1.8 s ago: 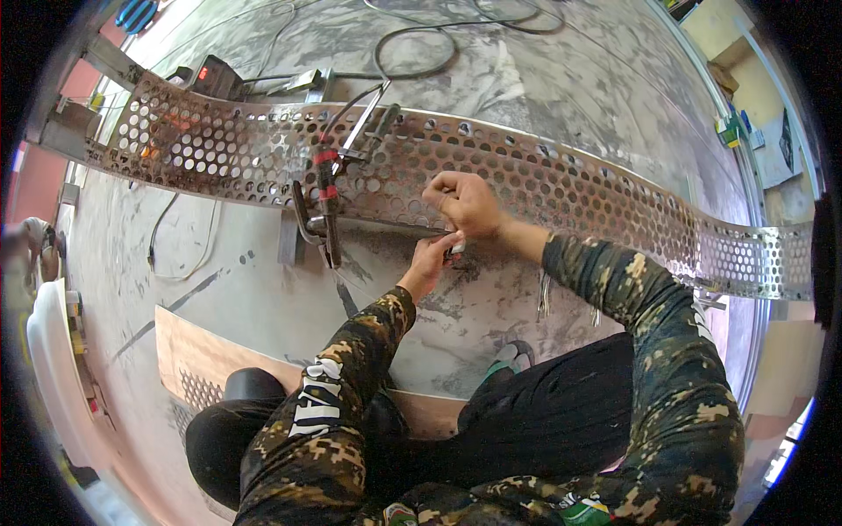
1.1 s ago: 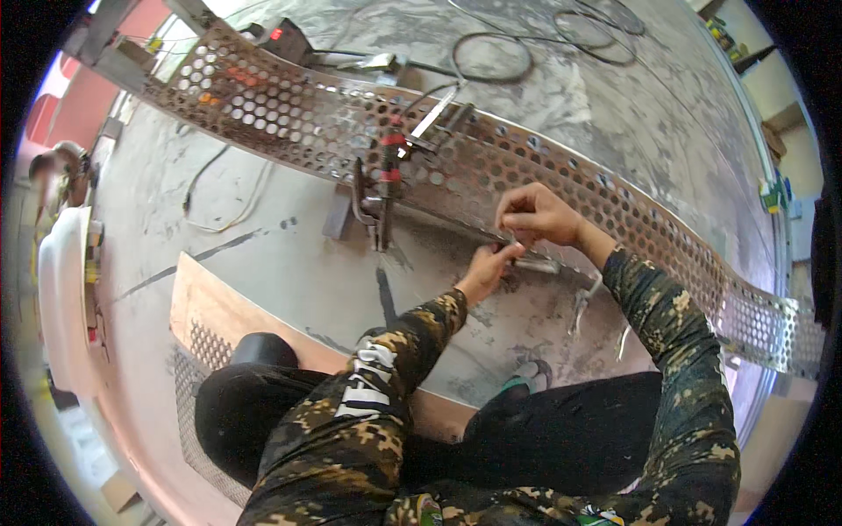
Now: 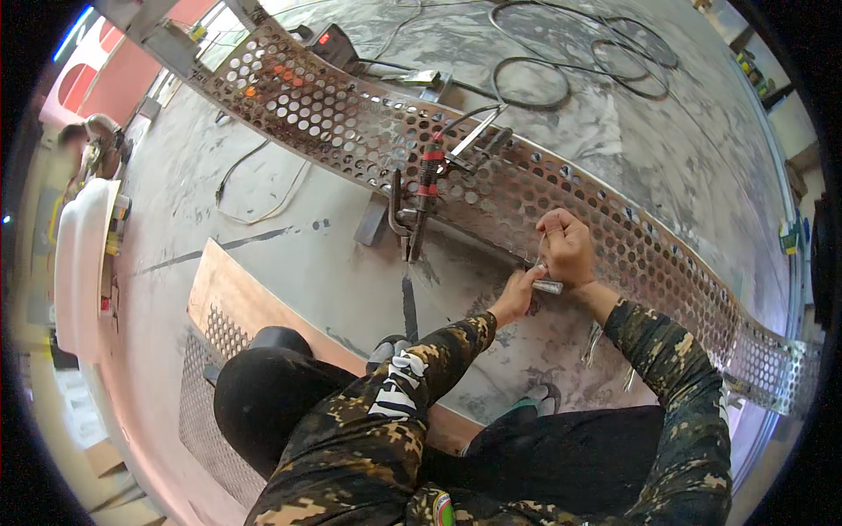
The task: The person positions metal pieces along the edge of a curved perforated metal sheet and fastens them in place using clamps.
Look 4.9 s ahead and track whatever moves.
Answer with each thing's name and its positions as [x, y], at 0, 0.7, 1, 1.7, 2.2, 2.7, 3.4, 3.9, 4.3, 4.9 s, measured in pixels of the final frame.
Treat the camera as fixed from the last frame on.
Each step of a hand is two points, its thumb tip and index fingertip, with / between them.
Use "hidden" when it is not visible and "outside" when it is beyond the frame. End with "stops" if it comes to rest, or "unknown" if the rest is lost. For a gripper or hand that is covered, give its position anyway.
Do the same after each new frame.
red and black welding electrode holder with cable: [425, 197] [425, 197] [425, 197] [407, 179] [275, 161] [212, 226] [255, 241] [263, 253] stops
long metal bar clamp with orange-tipped handle: [476, 146] [476, 146] [476, 146] [476, 146] [476, 146] [476, 146] [476, 146] [474, 153] [474, 141] [428, 68]
left hand: [539, 265]/[546, 281] [532, 266]/[537, 262] [529, 265]/[521, 279] [418, 178]/[403, 154] [272, 174]/[280, 142] [216, 239]/[209, 215] [250, 248]/[242, 227] [437, 186]/[438, 143] [450, 174]/[449, 150] [404, 84]/[403, 83]
right hand: [545, 217]/[539, 230] [555, 210]/[541, 236] [565, 181]/[550, 203] [563, 187]/[566, 193] [524, 216]/[527, 211] [562, 219]/[568, 225] [584, 238]/[594, 244] [553, 231]/[565, 226] [591, 239]/[602, 215] [540, 135]/[564, 111]

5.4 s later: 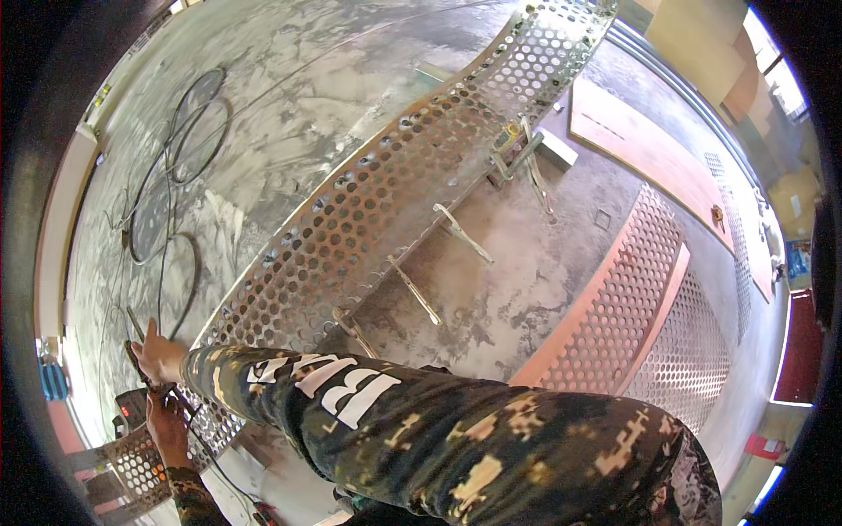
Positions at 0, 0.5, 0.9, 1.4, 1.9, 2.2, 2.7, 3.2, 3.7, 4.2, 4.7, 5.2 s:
long metal bar clamp with orange-tipped handle: [142, 358] [183, 395] [224, 419] [253, 413] [251, 423] [254, 437] [262, 414] [265, 424] [259, 414] [248, 410] stops
left hand: [152, 393]/[160, 386] [202, 410]/[204, 401] [243, 419]/[248, 410] [268, 405]/[288, 391] [253, 412]/[262, 399] [258, 425]/[268, 413] [268, 404]/[272, 398] [275, 411]/[276, 408] [273, 399]/[277, 397] [259, 392]/[269, 395] stops
right hand: [133, 343]/[155, 319] [187, 396]/[188, 382] [225, 415]/[231, 410] [253, 426]/[253, 418] [244, 425]/[250, 422] [228, 451]/[215, 443] [231, 413]/[230, 399] [244, 425]/[243, 415] [224, 415]/[224, 401] [214, 405]/[212, 394] [225, 413]/[222, 408] [222, 414]/[217, 401]

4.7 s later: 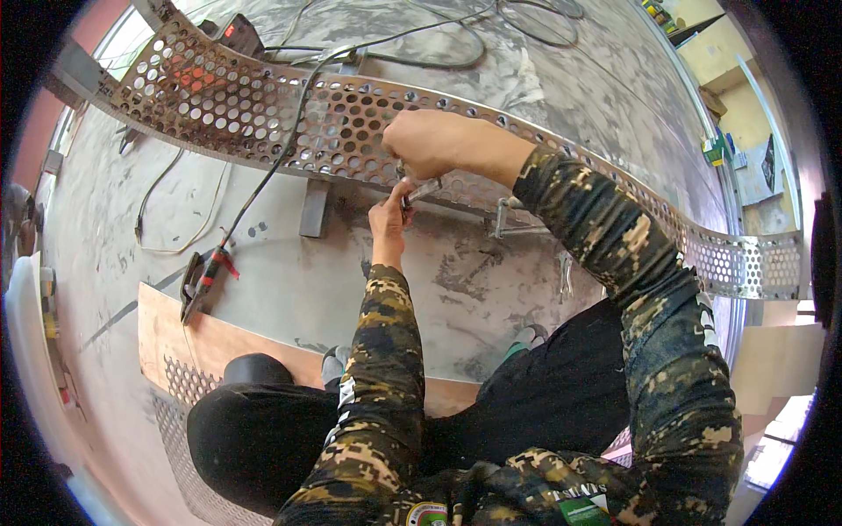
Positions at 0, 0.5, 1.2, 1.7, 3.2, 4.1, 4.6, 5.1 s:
long metal bar clamp with orange-tipped handle: [409, 192] [412, 192] [382, 187] [385, 193] [395, 199] stops
left hand: [404, 184]/[406, 192] [408, 182]/[409, 199] [395, 179]/[394, 188] [383, 182]/[397, 182] [391, 203]/[391, 214] [388, 200]/[385, 224] [383, 205]/[402, 206] [377, 192]/[401, 197]
right hand: [417, 164]/[414, 157] [420, 162]/[434, 150] [386, 161]/[414, 154] [387, 176]/[382, 162] [389, 172]/[379, 165] [380, 161]/[380, 146] [407, 169]/[395, 167] [412, 154]/[403, 153]

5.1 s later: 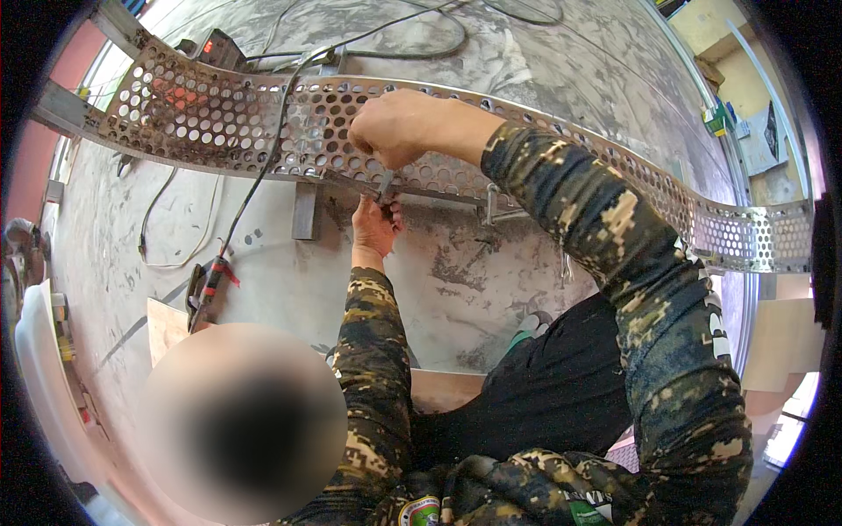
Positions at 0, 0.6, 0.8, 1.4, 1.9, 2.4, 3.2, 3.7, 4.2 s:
long metal bar clamp with orange-tipped handle: [378, 189] [369, 177] [361, 179] [347, 181] [342, 182] [343, 184] [343, 189] [353, 181] [317, 206]
left hand: [363, 190]/[388, 193] [348, 175]/[365, 173] [337, 177]/[353, 171] [357, 181]/[353, 182] [358, 171]/[359, 172] [360, 171]/[362, 174] [358, 179]/[362, 180] [367, 172]/[366, 183] [313, 211]/[331, 198]
right hand: [388, 148]/[379, 149] [391, 139]/[388, 132] [381, 142]/[380, 136] [354, 146]/[362, 139] [359, 152]/[365, 144] [369, 157]/[364, 146] [341, 162]/[365, 151] [317, 141]/[341, 162] [291, 125]/[303, 158]

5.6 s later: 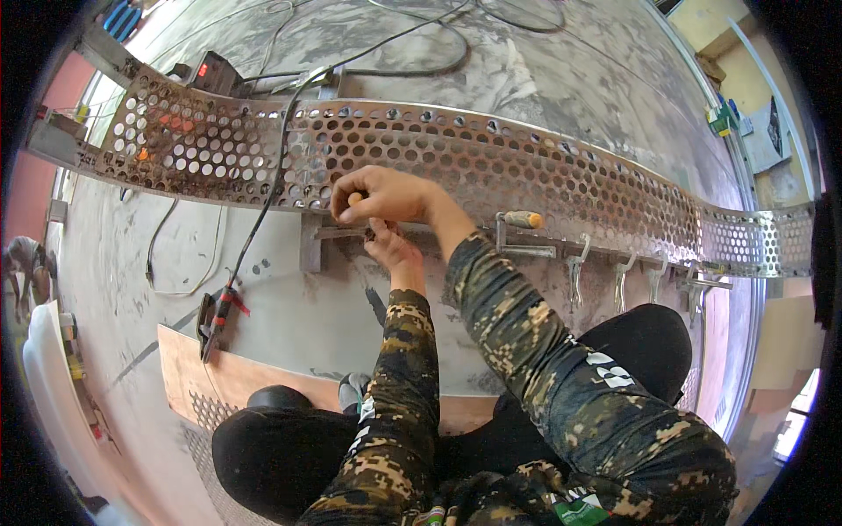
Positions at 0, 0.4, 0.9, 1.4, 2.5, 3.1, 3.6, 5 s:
long metal bar clamp with orange-tipped handle: [357, 226] [369, 222] [375, 223] [367, 220] [367, 220] [366, 224] [374, 218] [372, 227]
left hand: [372, 217]/[378, 215] [376, 215]/[382, 213] [384, 209]/[381, 216] [376, 208]/[375, 218] [385, 204]/[377, 214] [383, 209]/[379, 213] [387, 200]/[380, 212] [368, 226]/[381, 226]
right hand: [345, 217]/[337, 214] [376, 213]/[363, 204] [384, 205]/[388, 197] [356, 213]/[352, 202] [334, 193]/[337, 196] [367, 204]/[360, 197] [384, 204]/[380, 194] [319, 196]/[351, 208]

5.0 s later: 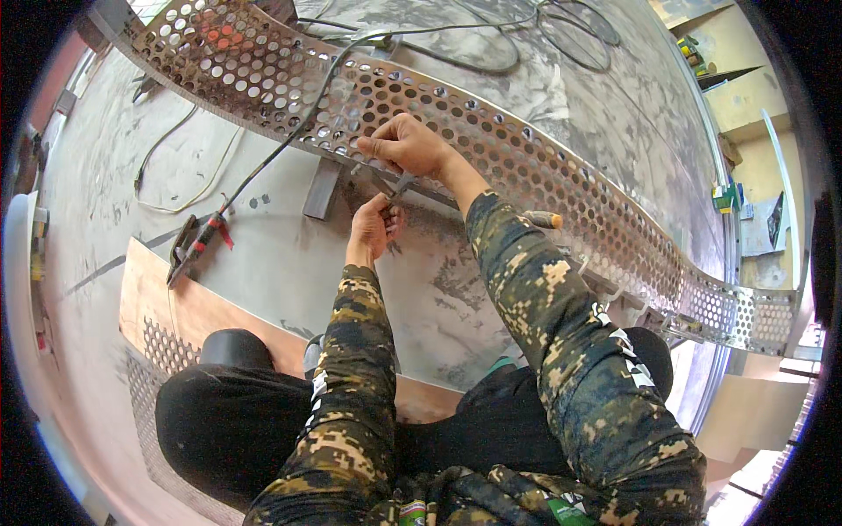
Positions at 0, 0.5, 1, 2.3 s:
long metal bar clamp with orange-tipped handle: [392, 192] [414, 203] [434, 201] [429, 198]
left hand: [383, 193]/[395, 197] [405, 199]/[416, 205] [415, 185]/[422, 201] [385, 193]/[416, 179]
right hand: [358, 142]/[384, 165] [380, 160]/[411, 178] [419, 148]/[429, 169] [407, 149]/[404, 153]

